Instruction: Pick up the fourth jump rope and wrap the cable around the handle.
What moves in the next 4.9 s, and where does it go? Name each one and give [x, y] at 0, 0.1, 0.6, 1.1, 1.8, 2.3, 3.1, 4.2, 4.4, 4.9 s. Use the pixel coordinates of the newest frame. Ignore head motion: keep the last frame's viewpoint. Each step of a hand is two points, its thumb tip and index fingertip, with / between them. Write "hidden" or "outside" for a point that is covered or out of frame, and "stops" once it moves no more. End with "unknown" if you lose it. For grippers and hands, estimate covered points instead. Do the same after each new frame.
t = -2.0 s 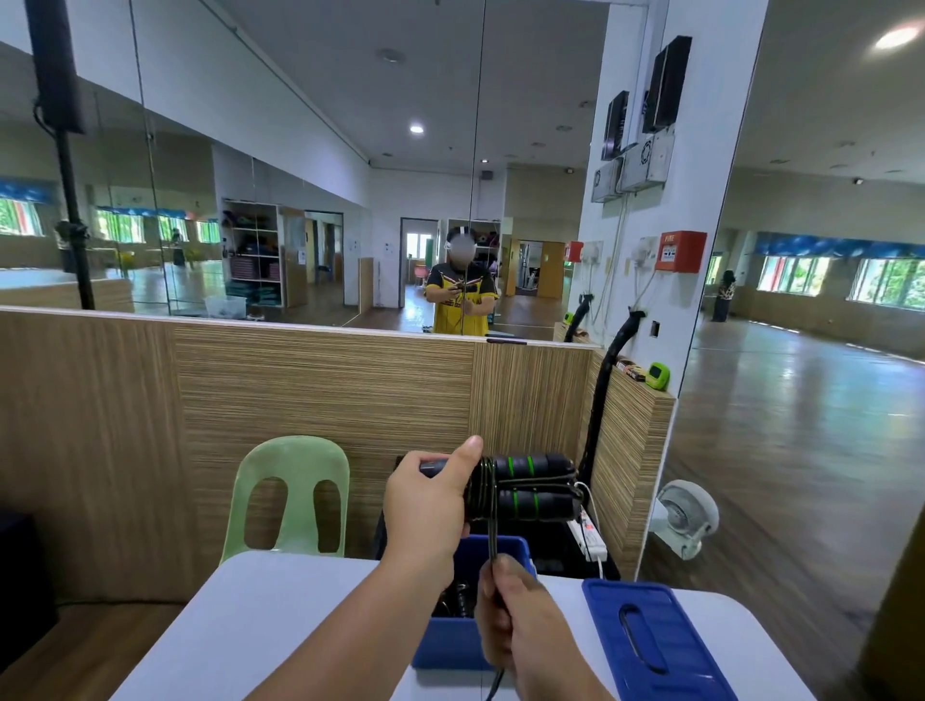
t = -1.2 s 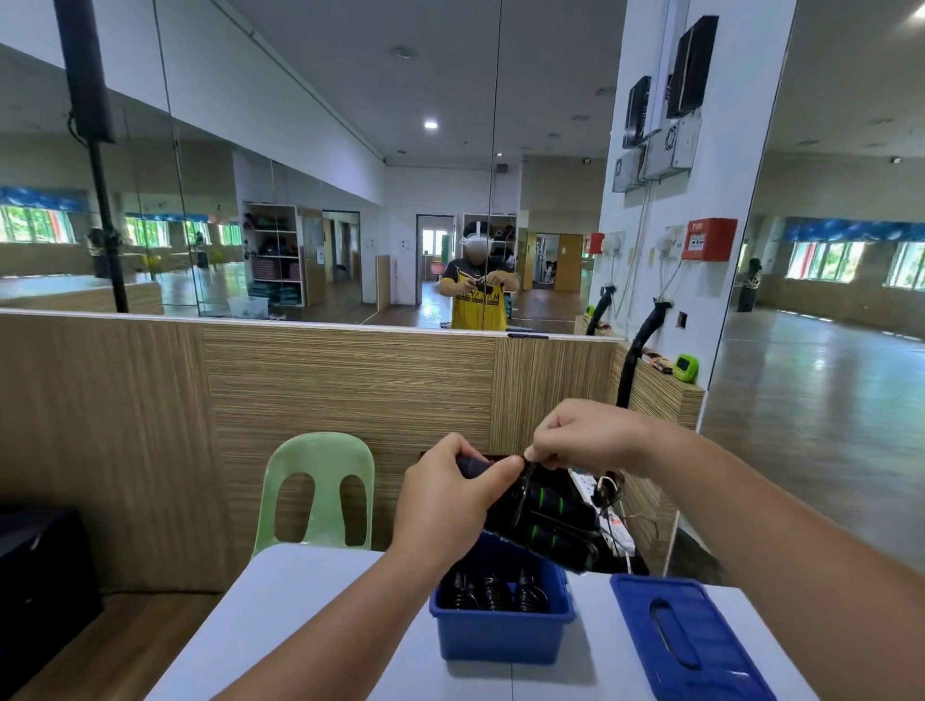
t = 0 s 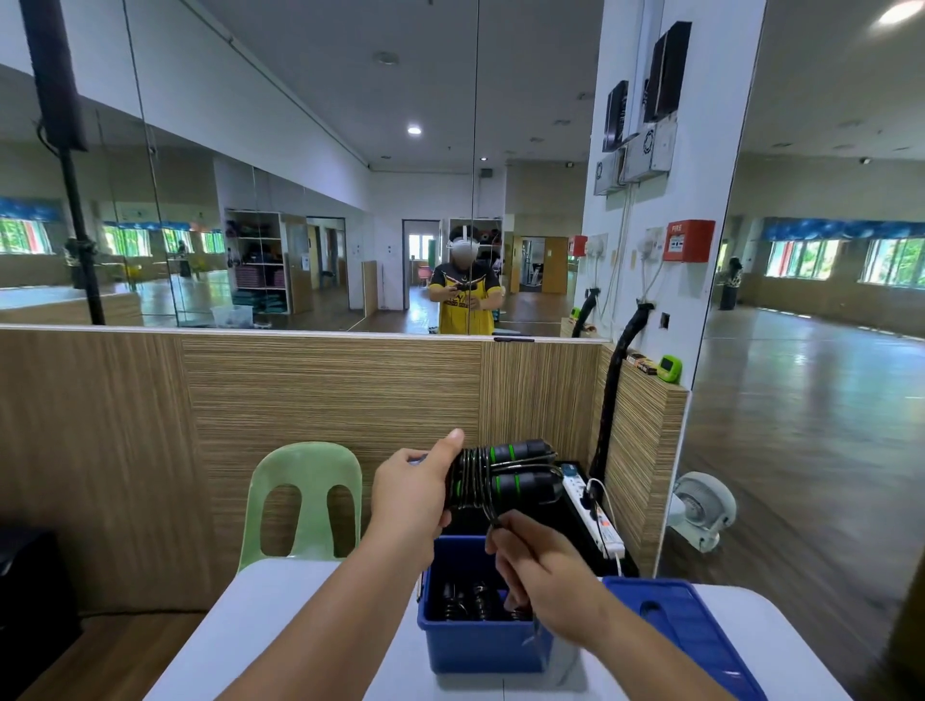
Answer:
black jump rope with green-striped handles: [488, 477] [486, 481] [492, 518] [474, 494] [497, 498] [505, 508] [521, 535] [494, 507] [495, 492] [529, 527]
left hand: [457, 426]/[444, 464] [459, 430]/[441, 466] [480, 459]/[447, 482] [444, 446]/[426, 471] [461, 452]/[445, 491] [480, 458]/[457, 484] [498, 581]/[556, 536] [494, 528]/[520, 457] [501, 515]/[518, 442] [540, 566]/[565, 477]
right hand: [498, 536]/[492, 561] [502, 522]/[502, 553] [518, 475]/[531, 474] [493, 481]/[502, 522] [526, 543]/[553, 556] [513, 468]/[513, 515] [543, 503]/[557, 510] [534, 532]/[528, 560] [532, 557]/[518, 591] [549, 569]/[563, 585]

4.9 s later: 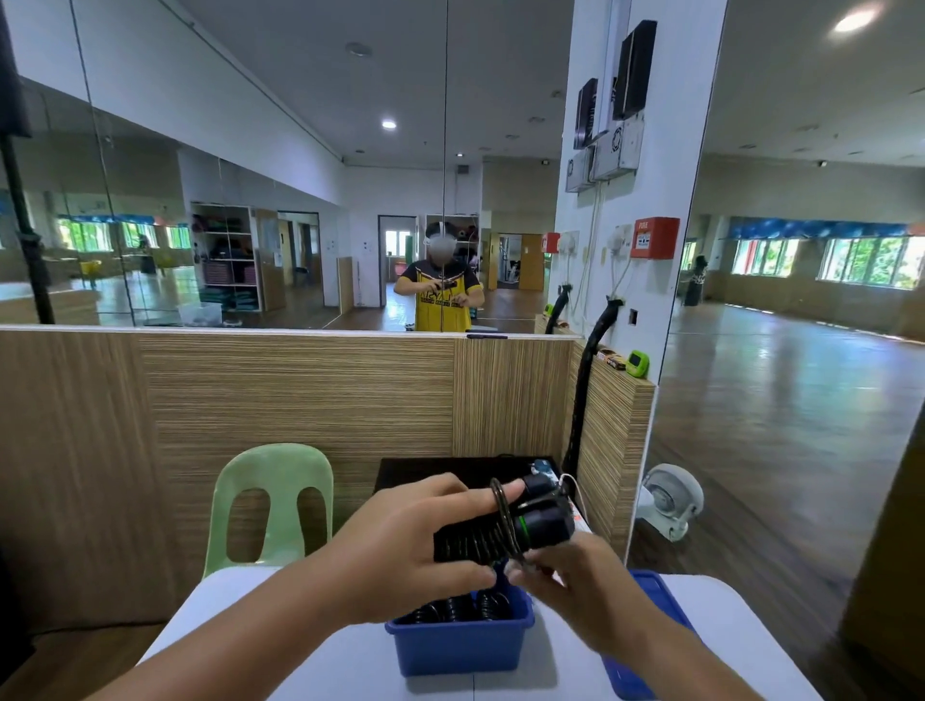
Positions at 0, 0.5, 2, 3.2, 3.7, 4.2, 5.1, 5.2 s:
black jump rope with green-striped handles: [488, 529] [486, 575] [474, 554] [478, 557] [479, 574] [469, 579] stops
left hand: [498, 569]/[522, 478] [485, 626]/[530, 531] [493, 586]/[491, 527] [498, 575]/[498, 530] [499, 595]/[500, 535] [500, 618]/[496, 553] [507, 605]/[497, 546] [506, 601]/[494, 547]
right hand: [510, 571]/[524, 587] [508, 509]/[509, 507] [477, 563]/[493, 579] [492, 540]/[483, 539] [488, 554]/[488, 571] [477, 576]/[490, 576] [491, 576]/[507, 580] [491, 574]/[504, 581]

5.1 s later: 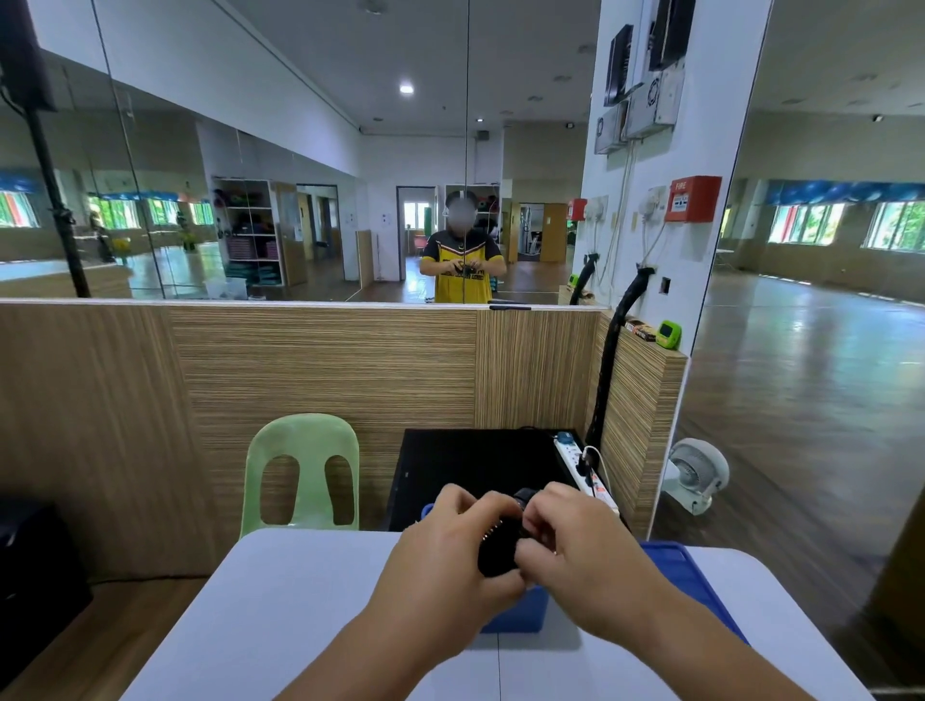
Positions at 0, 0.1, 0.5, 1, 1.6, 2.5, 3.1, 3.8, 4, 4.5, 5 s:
black jump rope with green-striped handles: [500, 542] [502, 540] [505, 533] [506, 533] [517, 549] [514, 575] [509, 579] [494, 567] [486, 570] [477, 578] [490, 559]
left hand: [539, 571]/[528, 513] [538, 568]/[525, 514] [536, 548]/[526, 498] [541, 547]/[532, 490] [553, 568]/[546, 510] [521, 563]/[524, 536] [508, 581]/[523, 553] [510, 535]/[498, 528] [506, 534]/[493, 530] [498, 535]/[490, 541] [510, 566]/[505, 514]
right hand: [523, 542]/[539, 546] [522, 540]/[535, 548] [519, 526]/[508, 539] [522, 539]/[539, 545] [541, 545]/[554, 554] [536, 556]/[535, 580] [536, 541]/[525, 569] [512, 562]/[507, 528] [509, 555]/[497, 525] [504, 550]/[497, 537] [515, 527]/[502, 520]

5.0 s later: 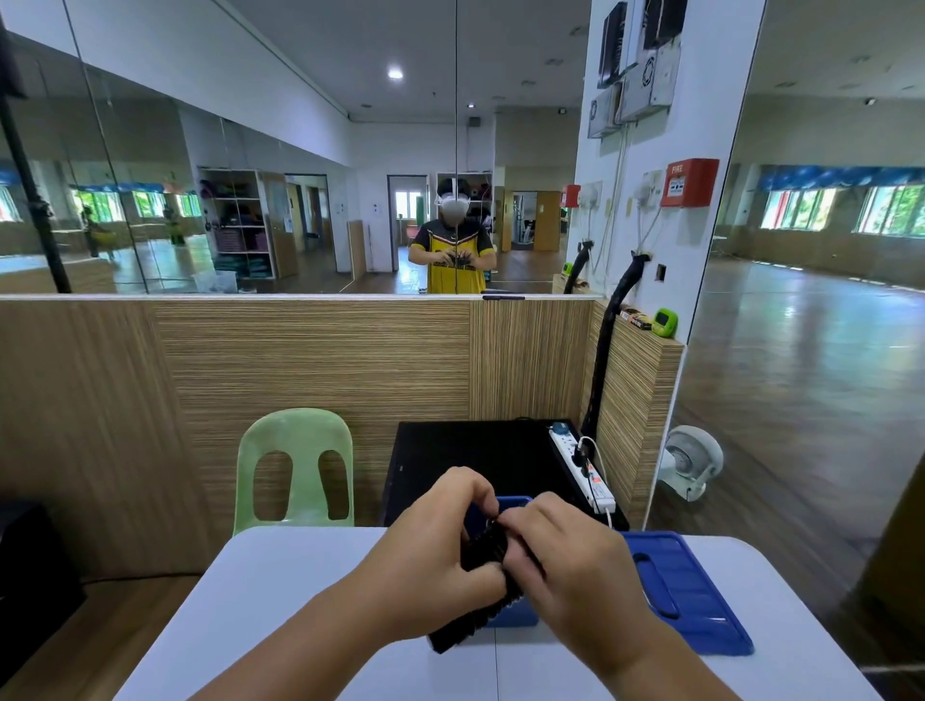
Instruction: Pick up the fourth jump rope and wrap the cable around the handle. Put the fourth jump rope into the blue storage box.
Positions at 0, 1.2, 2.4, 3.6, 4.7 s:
black jump rope with green-striped handles: [484, 564] [480, 537] [515, 507] [476, 480] [491, 561]
left hand: [505, 570]/[499, 516] [501, 548]/[497, 558] [535, 516]/[545, 496] [457, 477]/[457, 464] [480, 558]/[475, 551]
right hand: [509, 529]/[497, 522] [512, 538]/[516, 555] [545, 525]/[555, 471] [486, 479]/[492, 457] [510, 551]/[500, 548]

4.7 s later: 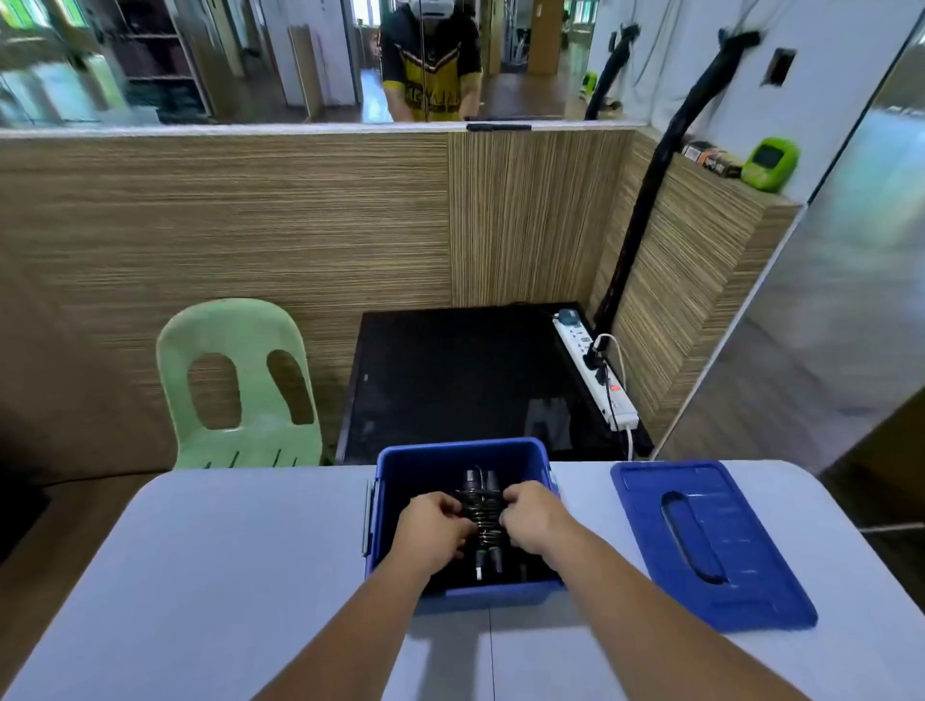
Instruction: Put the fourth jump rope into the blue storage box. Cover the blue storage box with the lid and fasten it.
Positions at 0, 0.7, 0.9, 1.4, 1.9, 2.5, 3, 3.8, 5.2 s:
blue plastic storage box: [464, 523] [464, 523] [469, 518] [470, 514] [496, 576] [505, 644] [499, 650] [501, 660] [501, 660]
blue lid with black handle: [708, 539] [708, 539] [708, 539] [708, 539] [708, 539] [708, 539] [708, 539] [702, 544] [682, 543]
left hand: [467, 532]/[461, 521] [461, 510]/[457, 491] [412, 529]/[411, 498] [382, 568]/[340, 534] [392, 666]/[352, 620] outside [397, 681]/[356, 623] [642, 525]/[637, 508] [638, 531]/[617, 501]
right hand: [510, 519]/[495, 509] [519, 501]/[513, 474] [558, 527]/[549, 483] [569, 560]/[583, 513] [610, 667]/[621, 604] outside outside/[667, 664] [731, 613]/[742, 612] [789, 587]/[810, 551]

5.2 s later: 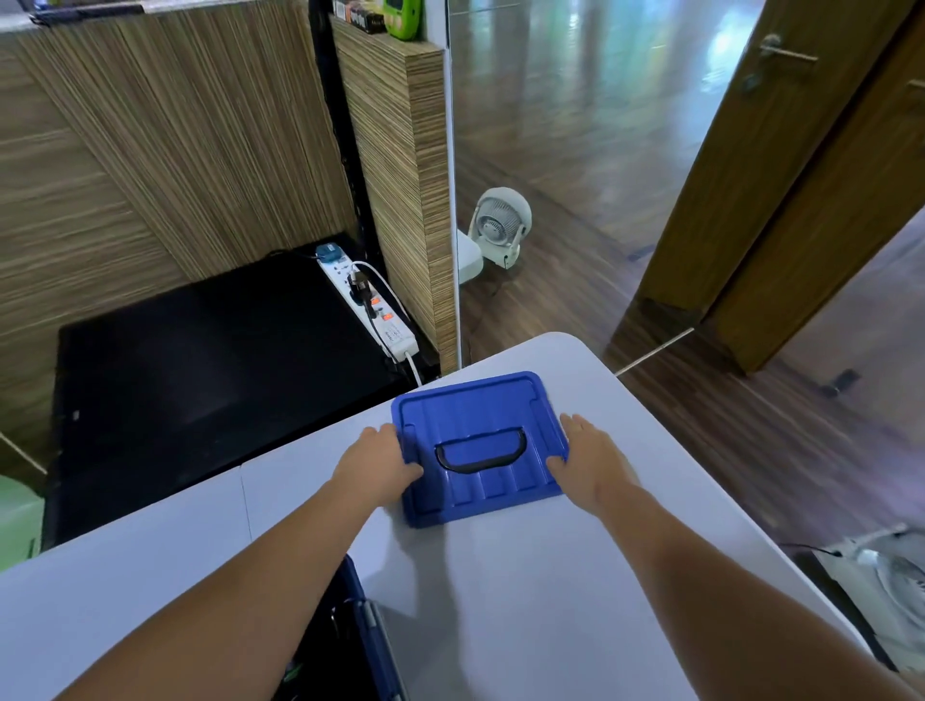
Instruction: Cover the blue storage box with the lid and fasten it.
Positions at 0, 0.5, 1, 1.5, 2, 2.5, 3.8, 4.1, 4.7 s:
blue lid with black handle: [481, 447] [483, 445] [422, 397] [207, 462] [95, 693] outside outside stops
left hand: [415, 466]/[395, 442] [428, 461]/[412, 457] [329, 431]/[317, 439] [14, 570]/outside outside outside outside outside outside
right hand: [554, 455]/[568, 412] [542, 450]/[546, 432] [517, 396]/[503, 384] [340, 486]/[357, 378] outside/[285, 574] outside/[331, 689] outside/[346, 682] outside/[342, 683] outside/[404, 678]

